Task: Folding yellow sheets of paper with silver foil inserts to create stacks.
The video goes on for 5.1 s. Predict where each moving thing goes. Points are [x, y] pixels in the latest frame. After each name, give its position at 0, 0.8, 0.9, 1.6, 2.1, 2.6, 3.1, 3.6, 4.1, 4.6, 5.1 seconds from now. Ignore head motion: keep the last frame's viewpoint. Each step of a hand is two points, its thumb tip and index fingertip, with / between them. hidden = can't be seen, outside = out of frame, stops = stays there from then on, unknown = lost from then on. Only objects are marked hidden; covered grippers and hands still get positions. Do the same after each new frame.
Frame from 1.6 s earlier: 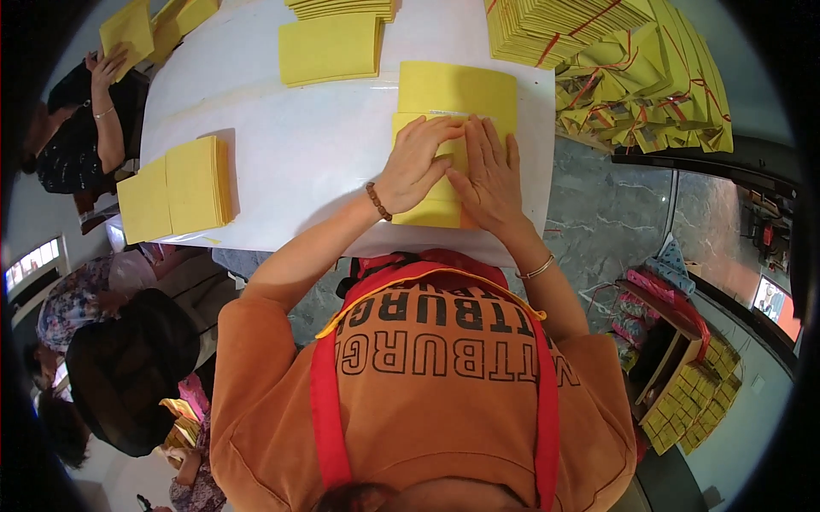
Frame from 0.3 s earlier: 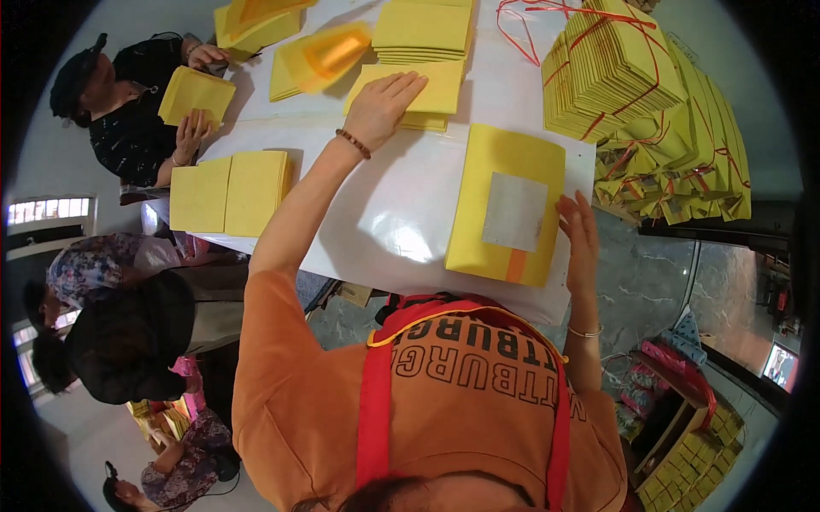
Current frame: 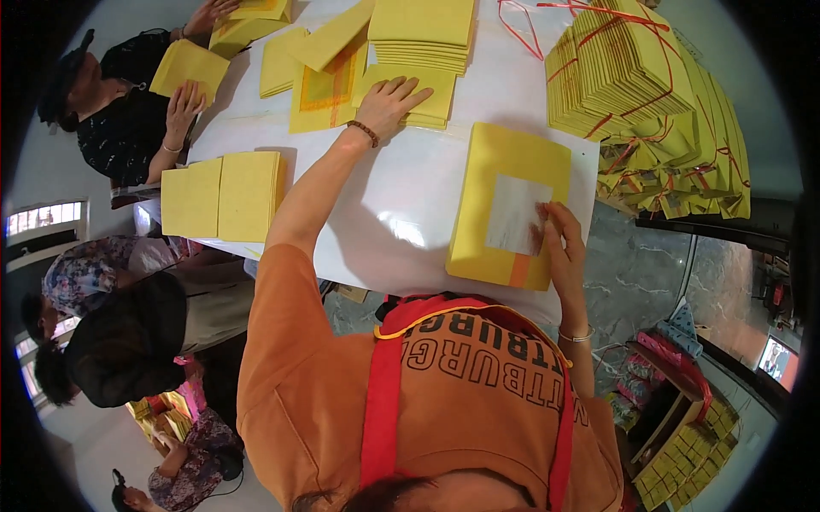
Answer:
yellow paper sheets with silver foil: [512, 207] [512, 207] [512, 207] [513, 205] [515, 200] [513, 197] [511, 197] [517, 198] [509, 245] [508, 224] [504, 221]
left hand: [403, 110]/[428, 89] [419, 120]/[435, 100] [419, 122]/[433, 101] [493, 266]/[498, 256] [496, 239]/[489, 238] [492, 230]/[488, 237] [493, 231]/[488, 236] [448, 217]/[482, 205] [451, 262]/[479, 257] [466, 226]/[461, 226] [468, 219]/[461, 208]
right hand: [548, 228]/[551, 205] [531, 245]/[533, 227] [529, 243]/[531, 227] [557, 226]/[536, 227] [554, 237]/[542, 218] [529, 247]/[534, 216] [533, 242]/[537, 213] [534, 241]/[532, 231] [538, 287]/[536, 276] [537, 248]/[541, 236] [538, 240]/[551, 218]

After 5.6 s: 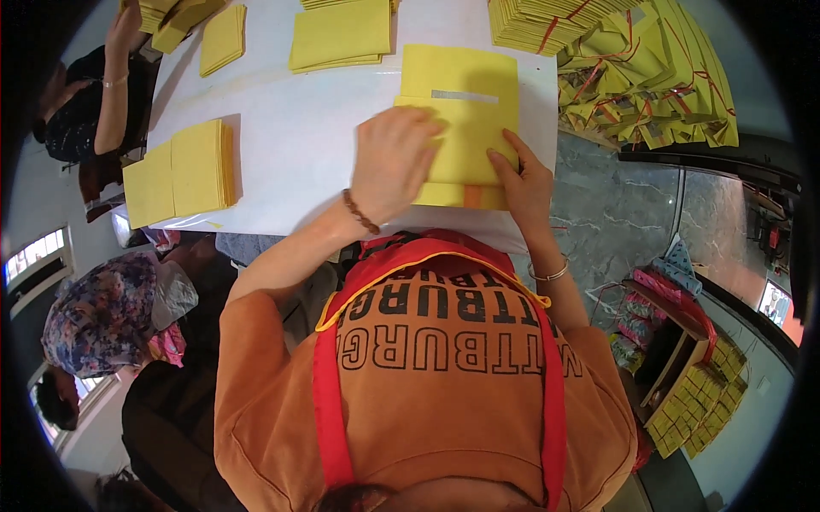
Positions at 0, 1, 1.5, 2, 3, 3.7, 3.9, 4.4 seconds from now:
yellow paper sheets with silver foil: [456, 141] [449, 131] [450, 142] [418, 62] [346, 38] [341, 30] stops
left hand: [436, 155]/[436, 122] [452, 151]/[448, 110] [457, 192]/[479, 148] [384, 88]/[415, 56] [364, 69]/[362, 32] [439, 203]/[453, 176] [443, 195]/[448, 177] [437, 175]/[437, 175]
right hand: [492, 154]/[504, 133] [445, 174]/[458, 122] [470, 155]/[474, 106] [534, 137]/[558, 102] [491, 162]/[486, 144] [480, 161]/[476, 150] [494, 152]/[482, 150] [516, 139]/[482, 151]

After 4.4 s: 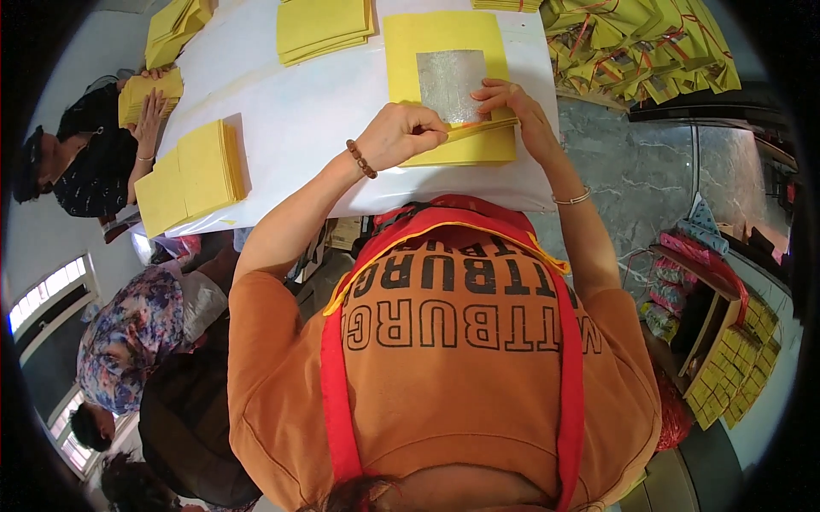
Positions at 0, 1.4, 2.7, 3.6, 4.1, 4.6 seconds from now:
yellow paper sheets with silver foil: [450, 82] [452, 119] [447, 87] [443, 80] [442, 88] [395, 16]
left hand: [440, 137]/[440, 138] [398, 151]/[418, 138] [466, 112]/[472, 75] [445, 100]/[446, 64] [452, 148]/[462, 95] [381, 61]/[397, 25]
right hand: [514, 91]/[483, 110] [506, 157]/[491, 145] [487, 96]/[490, 77] [450, 125]/[461, 74] [466, 114]/[466, 68] [523, 83]/[525, 47]

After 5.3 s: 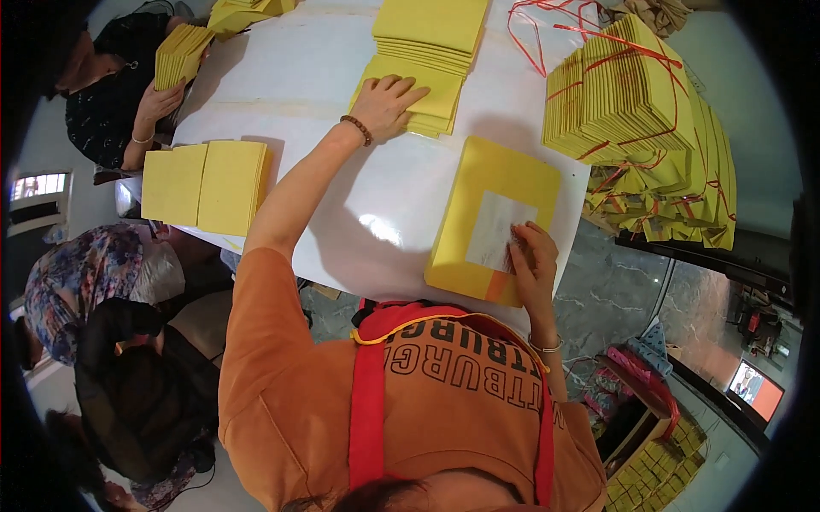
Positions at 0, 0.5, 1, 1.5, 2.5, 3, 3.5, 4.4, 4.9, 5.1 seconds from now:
yellow paper sheets with silver foil: [497, 224] [497, 224] [497, 224] [493, 229] [507, 217] [498, 253] [500, 248] stops
left hand: [407, 114]/[423, 91] [412, 114]/[419, 90] [465, 220]/[468, 208] [463, 282]/[466, 270] [453, 247]/[468, 224] [436, 251]/[458, 248] [453, 233]/[445, 231] [453, 221]/[440, 186] [497, 269]/[515, 235] [488, 264]/[506, 233]
right hand: [515, 248]/[517, 230] [517, 259]/[524, 239] [497, 271]/[504, 254] [526, 260]/[506, 257] [527, 244]/[524, 231] [529, 282]/[522, 267] [531, 272]/[538, 247] [521, 255]/[529, 233] [524, 259]/[543, 234] [478, 267]/[499, 229]

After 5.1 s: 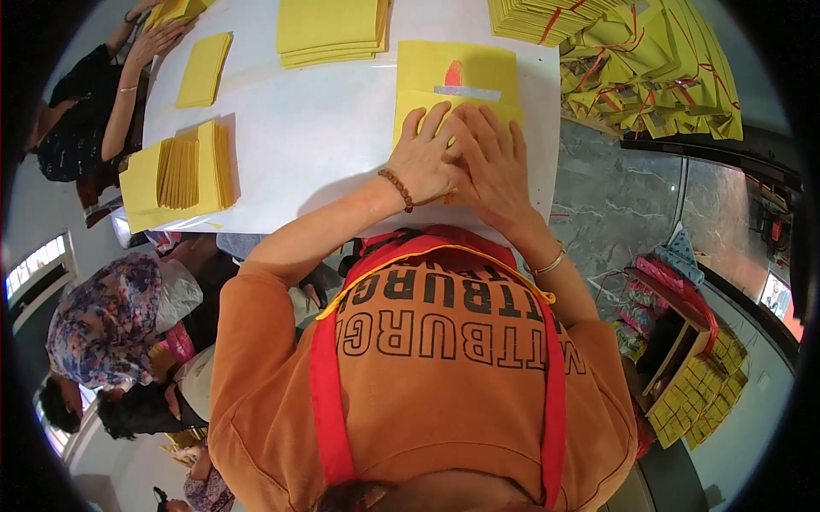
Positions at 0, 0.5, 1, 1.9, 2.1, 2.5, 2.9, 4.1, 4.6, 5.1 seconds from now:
yellow paper sheets with silver foil: [455, 138] [451, 132] [449, 138] [337, 14] [331, 25] stops
yellow paper sheets with silver foil and red stripe: [456, 70] [456, 70] [456, 70] [456, 70] [456, 70] [456, 70] [456, 70] [453, 112] stops
left hand: [464, 166]/[473, 129] [450, 144]/[449, 105] [457, 193]/[485, 147] [339, 37]/[356, 14] [354, 49]/[358, 22] [355, 33]/[356, 15] [439, 166]/[447, 143] [425, 137]/[424, 138] [426, 144]/[424, 149] [436, 193]/[464, 173]
right hand: [446, 168]/[456, 121] [441, 163]/[465, 116] [512, 141]/[520, 95] [483, 155]/[478, 138] [482, 155]/[476, 136] [481, 164]/[479, 142] [475, 159]/[475, 140] [486, 156]/[489, 119] [479, 163]/[485, 120] [484, 164]/[480, 138]

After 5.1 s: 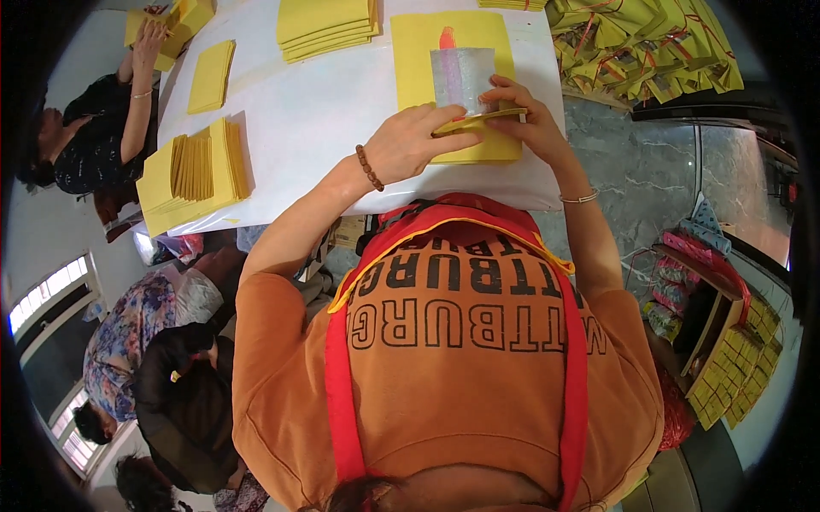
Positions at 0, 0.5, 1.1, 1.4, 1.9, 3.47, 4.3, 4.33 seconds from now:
yellow paper sheets with silver foil and red stripe: [457, 79] [458, 80] [458, 80] [458, 80] [457, 81] [459, 125] [459, 92] [459, 92]
left hand: [449, 156]/[473, 130] [445, 160]/[462, 132] [437, 131]/[439, 129] [434, 135]/[438, 132] [435, 140]/[437, 140] [407, 152]/[429, 139] [418, 99]/[410, 96] [418, 99]/[408, 95]
right hand: [494, 125]/[485, 99] [503, 107]/[492, 90] [506, 105]/[492, 89] [505, 106]/[491, 93] [503, 107]/[491, 94] [502, 159]/[490, 144] [496, 106]/[496, 86] [496, 106]/[497, 86]

